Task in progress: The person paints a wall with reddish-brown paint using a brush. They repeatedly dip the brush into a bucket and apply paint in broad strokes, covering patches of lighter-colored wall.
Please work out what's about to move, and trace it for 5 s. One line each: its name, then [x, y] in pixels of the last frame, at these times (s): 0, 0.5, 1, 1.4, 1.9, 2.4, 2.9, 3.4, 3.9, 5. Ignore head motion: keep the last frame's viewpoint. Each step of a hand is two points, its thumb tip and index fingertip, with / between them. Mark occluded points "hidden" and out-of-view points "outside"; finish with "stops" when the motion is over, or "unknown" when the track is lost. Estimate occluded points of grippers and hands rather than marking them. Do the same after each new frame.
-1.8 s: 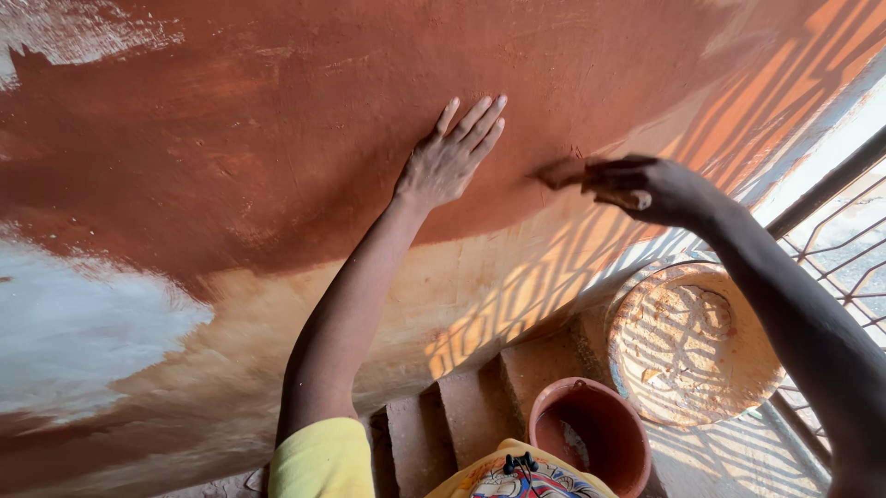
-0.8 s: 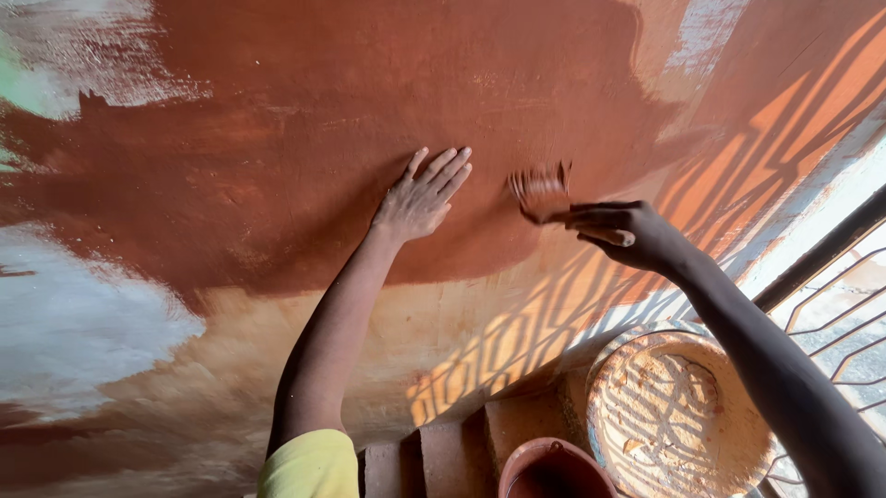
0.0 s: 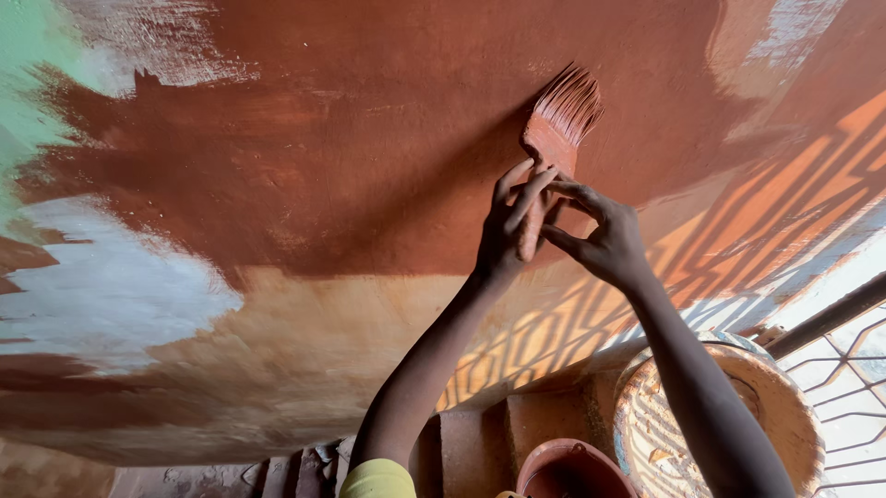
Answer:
paint-covered wide brush: [550, 155] [323, 219] [324, 210] [419, 232] [366, 197] [242, 154] [190, 105] [209, 81] [385, 167] [198, 50]
left hand: [559, 208]/[549, 169] [350, 251]/[342, 237] [338, 232]/[336, 228] [386, 260]/[387, 245] [351, 237]/[346, 218] [286, 196]/[274, 175] [272, 164]/[275, 133] [268, 160]/[275, 146] [382, 209]/[396, 197] [221, 74]/[211, 49]
right hand: [543, 232]/[550, 184] [564, 209]/[561, 188] [462, 136]/[465, 119] [422, 96]/[423, 65] [434, 103]/[436, 69] [433, 101]/[434, 67] [437, 100]/[443, 71] [445, 57]/[458, 25] [452, 47]/[455, 17] [451, 43]/[452, 15]

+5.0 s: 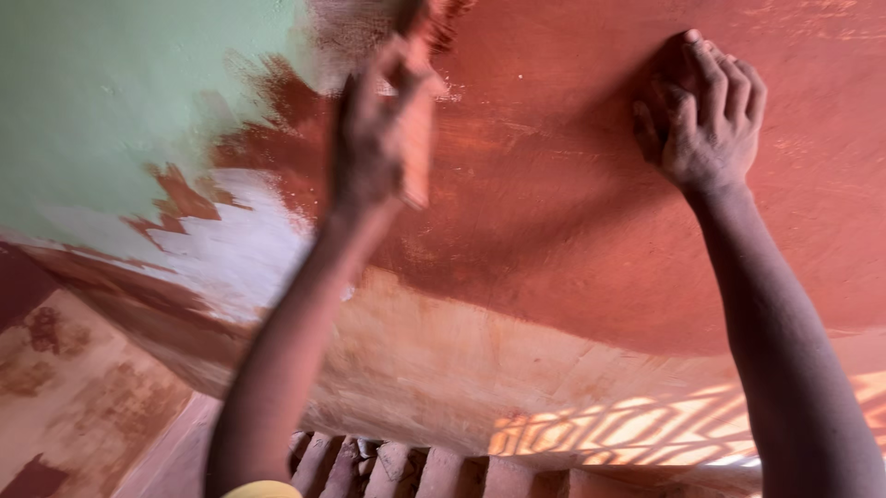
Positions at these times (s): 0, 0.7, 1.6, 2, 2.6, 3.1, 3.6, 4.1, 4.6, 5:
paint-covered wide brush: [417, 76] [513, 154] [418, 74] [553, 201] [577, 180] [585, 161] [488, 104] [867, 165] [784, 240] [818, 273]
left hand: [426, 101]/[430, 78] [507, 192]/[522, 180] [413, 82]/[420, 74] [527, 215]/[540, 203] [550, 221]/[555, 192] [590, 216]/[595, 206] [517, 166]/[522, 119] [545, 189]/[541, 123] [622, 241]/[646, 112] [669, 265]/[738, 150]
right hand: [656, 112]/[672, 85] [656, 109]/[671, 86] [651, 106]/[671, 82] [660, 105]/[677, 81] [666, 98]/[684, 76] [656, 100]/[673, 78] [534, 267]/[595, 160] outside [784, 304]/[789, 271] [792, 356]/[779, 316]

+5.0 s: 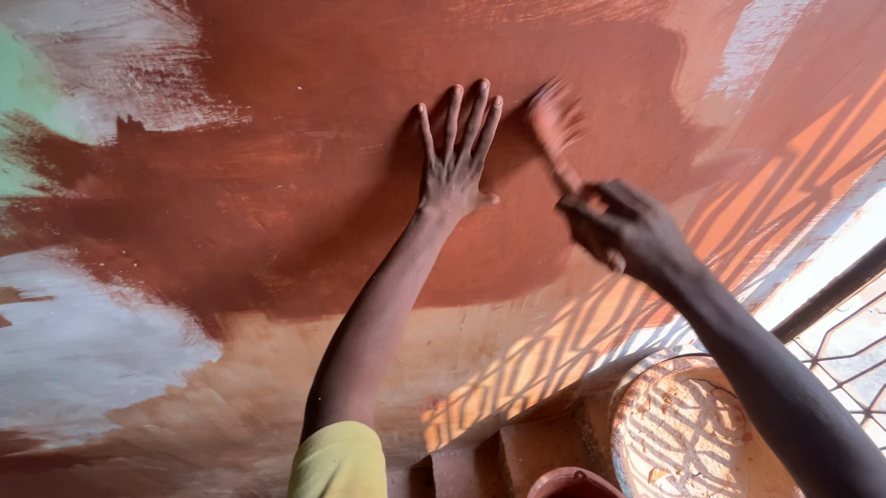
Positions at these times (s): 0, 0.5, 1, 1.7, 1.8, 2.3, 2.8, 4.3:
paint-covered wide brush: [566, 169] [679, 127] [744, 90] [591, 228] [604, 223] [577, 255] [568, 244] [595, 271]
left hand: [497, 205]/[494, 104] [491, 212]/[501, 111] [490, 230]/[515, 131] [493, 225]/[521, 130] [492, 223]/[523, 127] [479, 195]/[522, 125] [472, 194]/[518, 131] [530, 270]/[512, 218]
right hand: [578, 230]/[558, 206] [672, 187]/[667, 163] [729, 143]/[725, 126] [618, 277]/[595, 257] [636, 266]/[612, 245] [613, 286]/[592, 267] [592, 287]/[583, 265] [616, 316]/[612, 299]

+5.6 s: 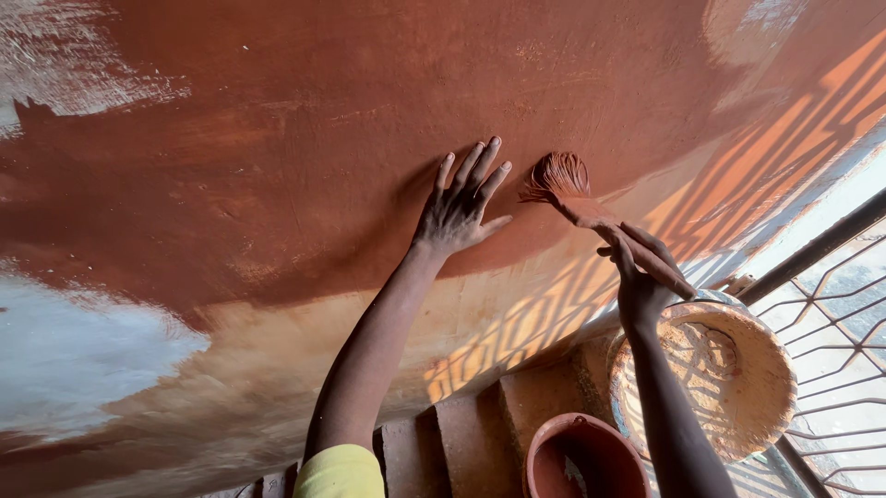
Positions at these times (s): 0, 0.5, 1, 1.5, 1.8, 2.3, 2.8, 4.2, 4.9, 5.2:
paint-covered wide brush: [595, 217] [563, 240] [553, 252] [539, 259] [699, 173] [707, 149] [721, 119] [608, 202] [659, 105] [624, 220]
left hand: [508, 220]/[504, 162] [493, 228]/[499, 158] [492, 222]/[505, 159] [494, 215]/[505, 166] [493, 221]/[505, 170] [494, 225]/[509, 171] [494, 225]/[508, 168] [512, 205]/[531, 114] [509, 208]/[529, 115] unknown
right hand: [618, 238]/[628, 227] [584, 253]/[576, 238] [590, 263]/[578, 248] [568, 273]/[551, 260] [666, 221]/[662, 199] [696, 169]/[698, 148] [697, 169]/[704, 145] [608, 221]/[603, 210] [648, 145]/[647, 125] [618, 239]/[615, 222]

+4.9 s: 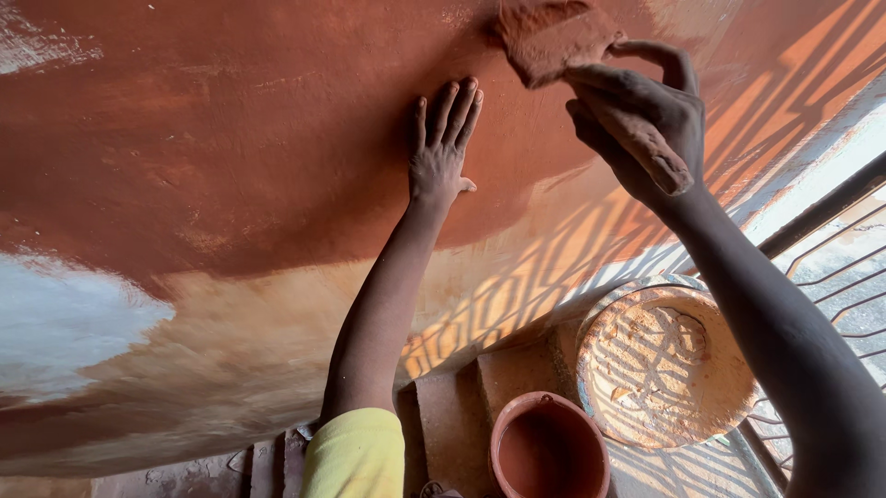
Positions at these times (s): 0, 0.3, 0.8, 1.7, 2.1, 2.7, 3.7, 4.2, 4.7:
paint-covered wide brush: [588, 80] [572, 200] [573, 169] [570, 52] [613, 149] [599, 128] [492, 107] [408, 69] [566, 91]
right hand: [582, 122]/[577, 101] [567, 220]/[564, 202] [569, 205]/[564, 181] [571, 91]/[568, 70] [606, 179]/[595, 164] [591, 163]/[578, 151] [517, 157]/[486, 135] [421, 110]/[384, 103] [589, 143]/[558, 117]

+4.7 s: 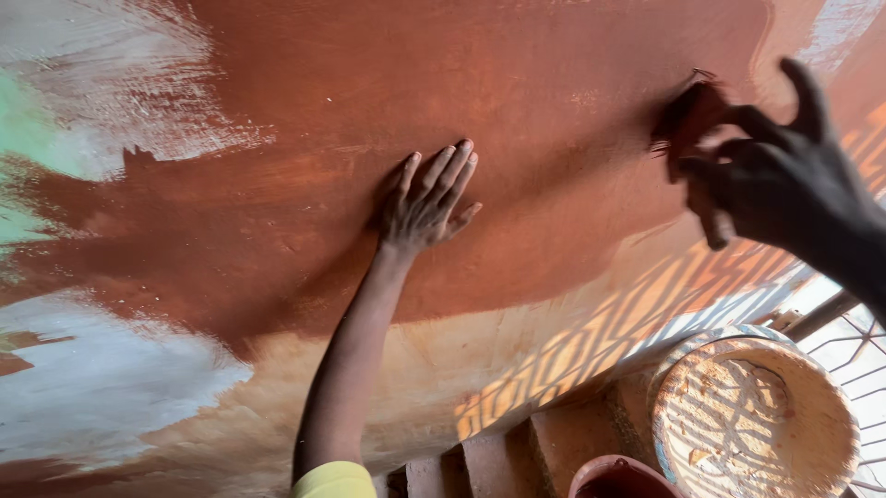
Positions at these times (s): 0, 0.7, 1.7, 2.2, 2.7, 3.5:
paint-covered wide brush: [692, 152] [694, 143] [793, 83] [809, 25] [589, 34] outside
left hand: [478, 203]/[471, 155] [492, 208]/[478, 153] [556, 202]/[565, 138] [541, 180]/[551, 114] [601, 154]/[599, 97] [507, 181]/[526, 118]
right hand: [715, 201]/[683, 176] [729, 183]/[686, 158] [791, 130]/[768, 100] [802, 86]/[753, 77] [644, 68]/[585, 63] [532, 81]/[487, 79]

